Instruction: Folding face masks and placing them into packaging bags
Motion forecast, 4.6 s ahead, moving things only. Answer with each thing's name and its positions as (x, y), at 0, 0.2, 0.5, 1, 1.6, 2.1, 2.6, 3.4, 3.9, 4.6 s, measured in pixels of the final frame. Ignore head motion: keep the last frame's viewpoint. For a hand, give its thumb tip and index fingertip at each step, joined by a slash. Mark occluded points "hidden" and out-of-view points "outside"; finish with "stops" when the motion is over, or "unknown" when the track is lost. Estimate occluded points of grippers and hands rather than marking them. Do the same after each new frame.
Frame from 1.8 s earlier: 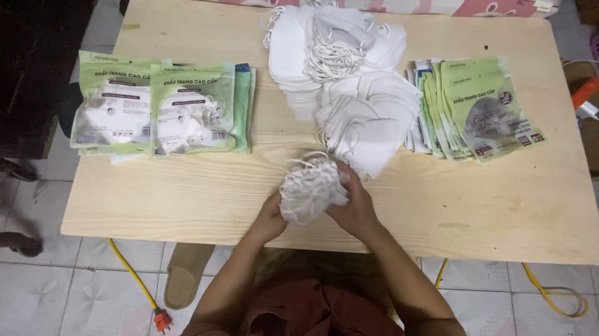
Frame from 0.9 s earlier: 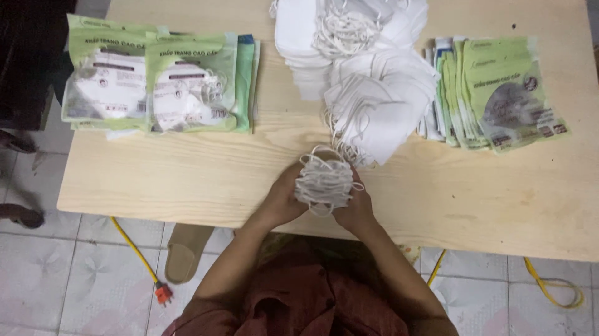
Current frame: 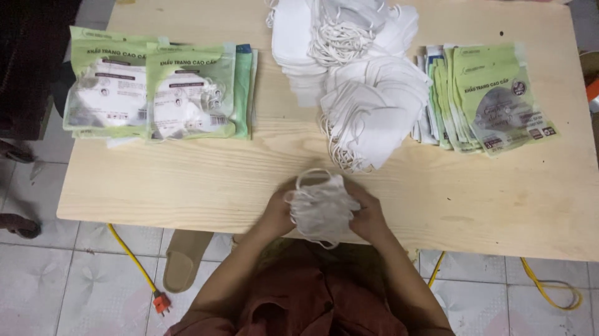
stack of white face masks: (321, 207) (322, 193) (319, 212) (315, 186) stops
left hand: (318, 207)/(316, 191) (318, 215)/(317, 194) (256, 175)/(301, 161) (310, 178)/(310, 167) (306, 184)/(307, 173) stops
right hand: (337, 213)/(341, 188) (336, 209)/(341, 184) (341, 213)/(339, 203) (337, 191)/(338, 174) (334, 197)/(335, 180) (335, 196)/(334, 179) (349, 191)/(344, 170) (333, 200)/(335, 176) (329, 206)/(331, 179) (328, 206)/(331, 180)

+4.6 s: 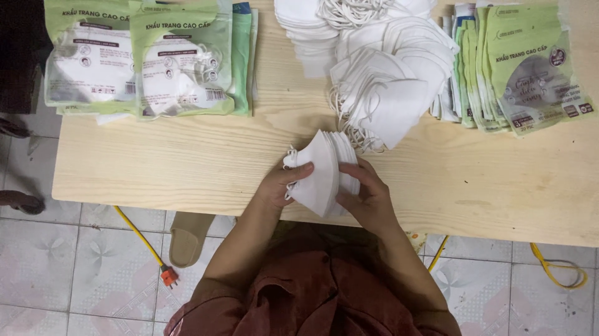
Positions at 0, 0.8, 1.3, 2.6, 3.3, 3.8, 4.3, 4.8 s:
stack of white face masks: (322, 173) (322, 174) (322, 173) (335, 170) (344, 192) (309, 166) (293, 159) (243, 164)
green mask packaging bag: (536, 68) (536, 68) (536, 68) (536, 68) (536, 68) (536, 68) (544, 59) (340, 184)
left hand: (313, 168)/(316, 156) (314, 170)/(315, 157) (316, 171)/(317, 159) (319, 229)/(300, 134) (345, 190)/(344, 168) (320, 182)/(311, 164) (300, 173)/(306, 178) (258, 177)/(254, 154)
right hand: (336, 192)/(341, 164) (343, 184)/(339, 164) (337, 188)/(338, 164) (361, 187)/(366, 170) (348, 184)/(354, 150) (424, 162)/(433, 138) (545, 129)/(539, 114) (345, 146)/(349, 146)

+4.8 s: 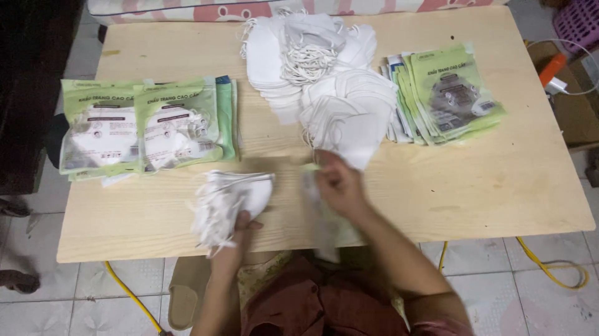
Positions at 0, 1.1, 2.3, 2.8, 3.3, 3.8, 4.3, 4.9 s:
stack of white face masks: (232, 203) (340, 208) (345, 201) (302, 213) (293, 219) (268, 227) (291, 225) (277, 224)
green mask packaging bag: (320, 211) (232, 221) (228, 222) (248, 224) (244, 227) (272, 222) (304, 222) (290, 222)
left hand: (246, 213)/(241, 195) (281, 222)/(264, 205) (270, 215)/(265, 206) (280, 209)/(279, 206) (271, 217)/(269, 219) (319, 241)/(317, 242) (252, 224)/(236, 200) (263, 225)/(260, 224)
right hand: (317, 175)/(321, 175) (344, 193)/(357, 189) (343, 205)/(346, 193) (303, 218)/(308, 210) (290, 219)/(293, 204) (291, 225)/(291, 220) (309, 206)/(309, 204) (329, 180)/(324, 184)

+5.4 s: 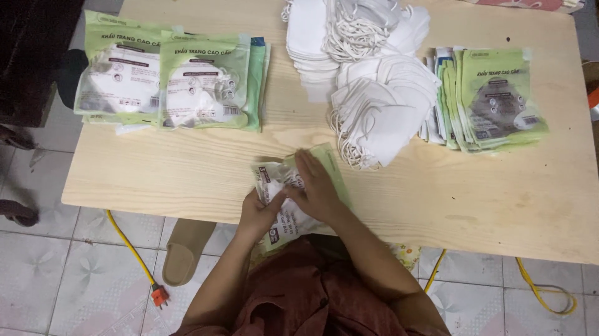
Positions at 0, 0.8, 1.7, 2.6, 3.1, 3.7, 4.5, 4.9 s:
stack of white face masks: (288, 201) (288, 189) (221, 184) (120, 70) stops
green mask packaging bag: (299, 198) (292, 183) (231, 176) (122, 61) stops
small bunch of white face masks: hidden hidden hidden hidden (385, 134) (362, 160) (343, 148) (344, 151)
left hand: (285, 192)/(280, 192) (287, 215)/(304, 198) (213, 237)/(204, 202) (117, 117)/(128, 67) (309, 135)/(313, 108) (315, 108)/(326, 108) (330, 125)/(333, 122) (332, 129)/(335, 126)
right hand: (283, 192)/(295, 155) (356, 220)/(359, 203) (345, 208)/(342, 190) (342, 203)/(339, 188) (390, 130)/(420, 116) (371, 138)/(379, 129) (369, 118)/(381, 108) (370, 117)/(377, 114)

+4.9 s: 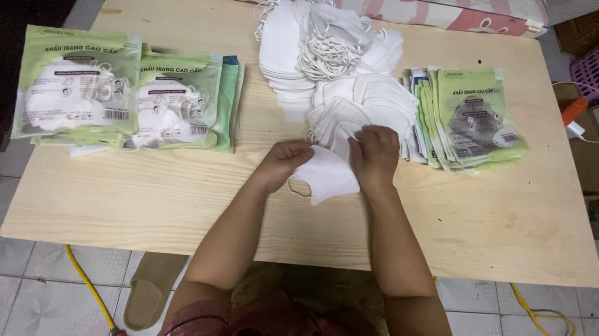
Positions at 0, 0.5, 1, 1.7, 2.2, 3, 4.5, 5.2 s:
right hand: (350, 138)/(358, 135) (352, 152)/(365, 133) (331, 158)/(337, 147) (354, 146)/(365, 134) (405, 133)/(421, 134) (347, 155)/(354, 150) (337, 150)/(341, 146) (372, 135)/(377, 138)

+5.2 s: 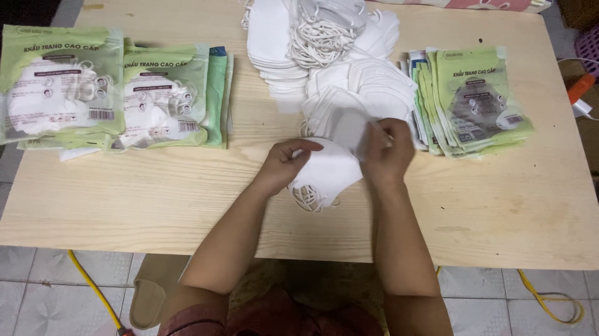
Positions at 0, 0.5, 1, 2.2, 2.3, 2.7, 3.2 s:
right hand: (371, 123)/(376, 126) (338, 154)/(345, 147) (357, 136)/(372, 121) (380, 131)/(391, 125) (345, 147)/(356, 134) (337, 153)/(342, 146) (356, 139)/(371, 124)

